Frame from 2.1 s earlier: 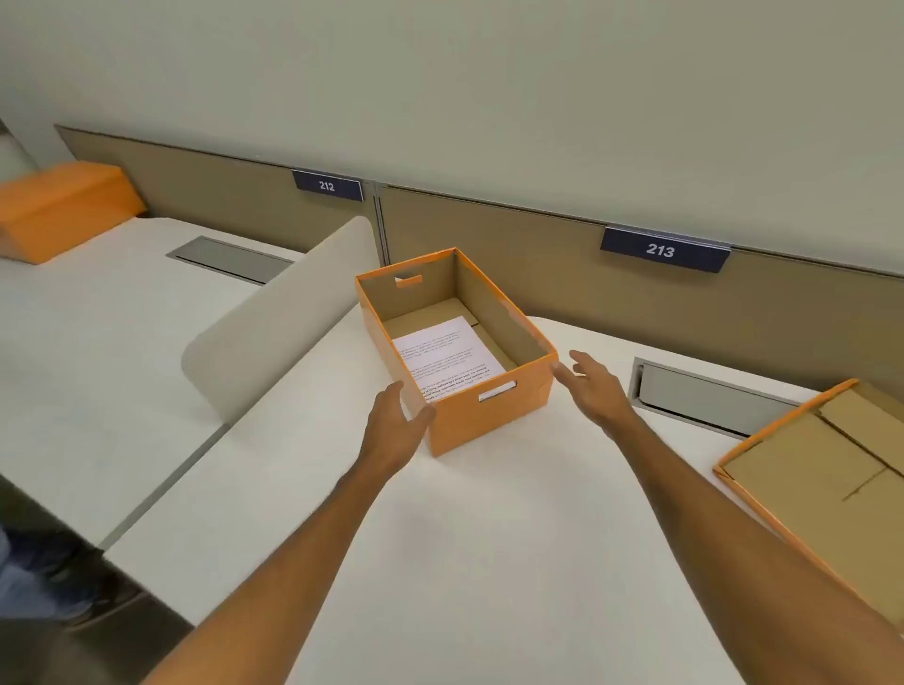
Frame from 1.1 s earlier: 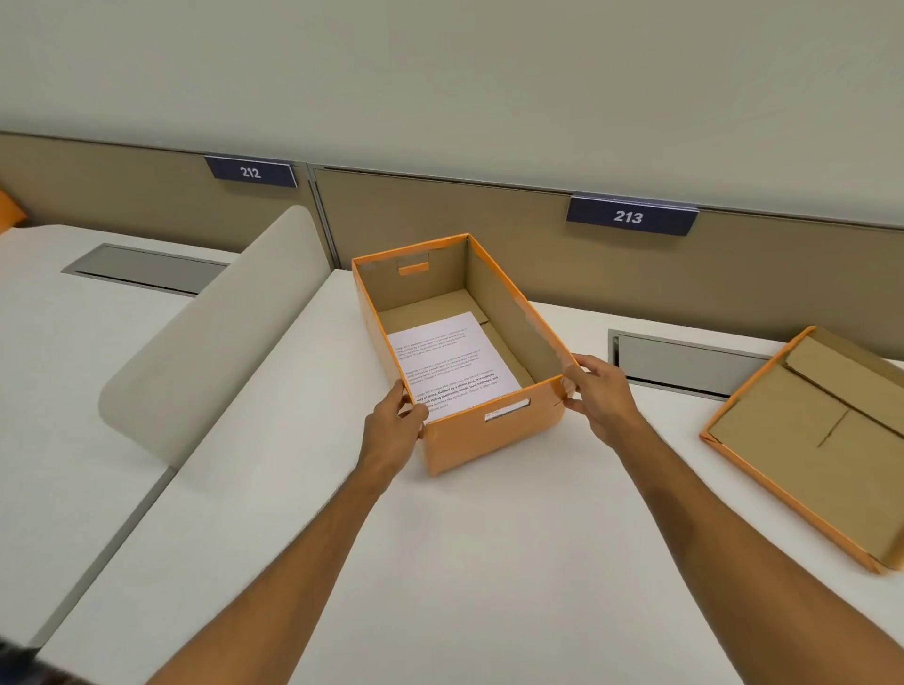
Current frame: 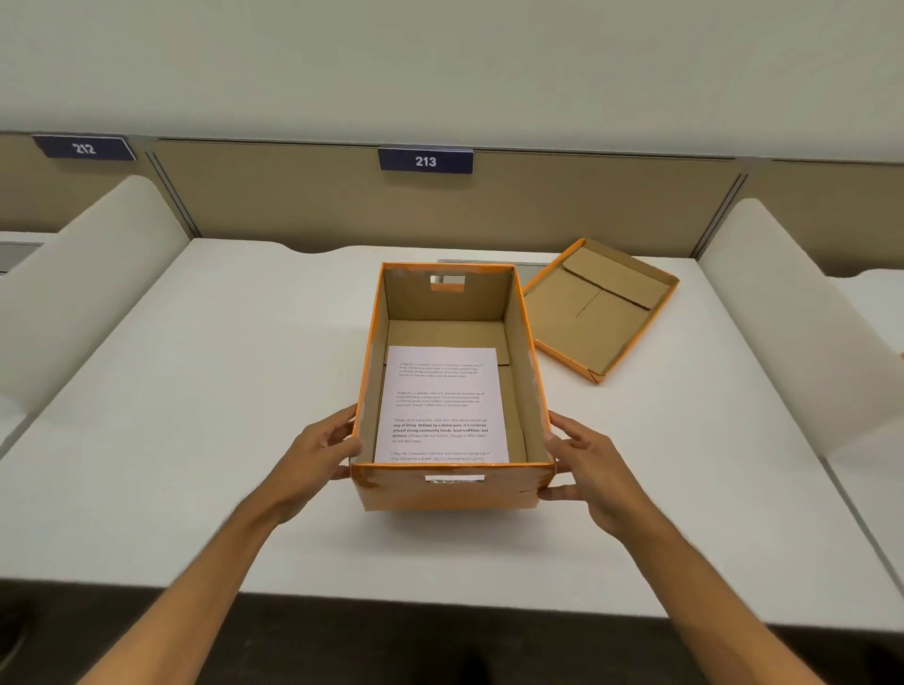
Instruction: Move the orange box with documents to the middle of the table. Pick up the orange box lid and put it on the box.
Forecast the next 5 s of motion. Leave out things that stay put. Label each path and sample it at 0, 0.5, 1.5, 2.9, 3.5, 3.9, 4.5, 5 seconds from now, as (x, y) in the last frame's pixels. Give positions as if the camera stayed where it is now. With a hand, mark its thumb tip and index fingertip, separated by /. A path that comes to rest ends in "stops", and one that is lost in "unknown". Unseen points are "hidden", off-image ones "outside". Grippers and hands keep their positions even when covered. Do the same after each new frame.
orange cardboard box with documents: (451, 387) (448, 415) (437, 391) stops
orange box lid: (595, 306) (595, 306) (595, 306) (608, 291) (619, 207) (616, 229) (578, 247) (510, 295)
left hand: (361, 442)/(382, 401) (359, 468)/(370, 429) (527, 376)/(524, 338) (648, 318)/(645, 315) (684, 236)/(672, 231) (665, 238)/(642, 220) (569, 248)/(557, 232) (448, 300)/(451, 278)
right hand: (541, 427)/(537, 408) (533, 474)/(536, 449) (623, 403)/(615, 407) (662, 311)/(661, 311) (656, 263)/(667, 252) (681, 258)/(680, 255) (676, 277)/(676, 271) (606, 313)/(610, 305)

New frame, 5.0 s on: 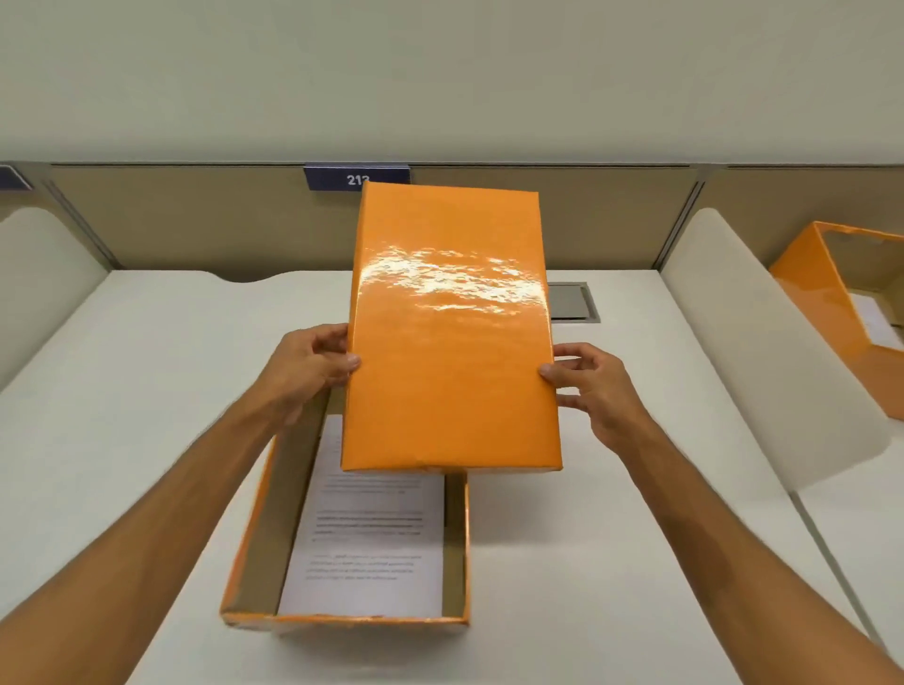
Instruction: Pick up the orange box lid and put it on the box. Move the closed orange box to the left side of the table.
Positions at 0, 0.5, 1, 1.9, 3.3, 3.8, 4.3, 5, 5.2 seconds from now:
orange cardboard box with documents: (360, 520) (360, 520) (360, 520) (360, 520) (351, 634) (350, 629) (303, 566) (105, 484) (65, 448)
orange box lid: (452, 328) (351, 442) (350, 479) (358, 470) (354, 474) (346, 469) (279, 418) (82, 352) (49, 322)
left hand: (358, 356)/(363, 329) (246, 448)/(256, 431) (247, 479)/(254, 454) (270, 435)/(267, 434) (284, 485)/(269, 435) (279, 484)/(263, 436) (207, 437)/(184, 400) (13, 369)/(7, 339) outside
right hand: (542, 361)/(549, 348) (465, 455)/(469, 432) (461, 492)/(463, 468) (463, 442)/(473, 429) (438, 458)/(463, 420) (427, 473)/(461, 424) (362, 410)/(393, 365) (171, 351)/(220, 317) (136, 326)/(187, 298)

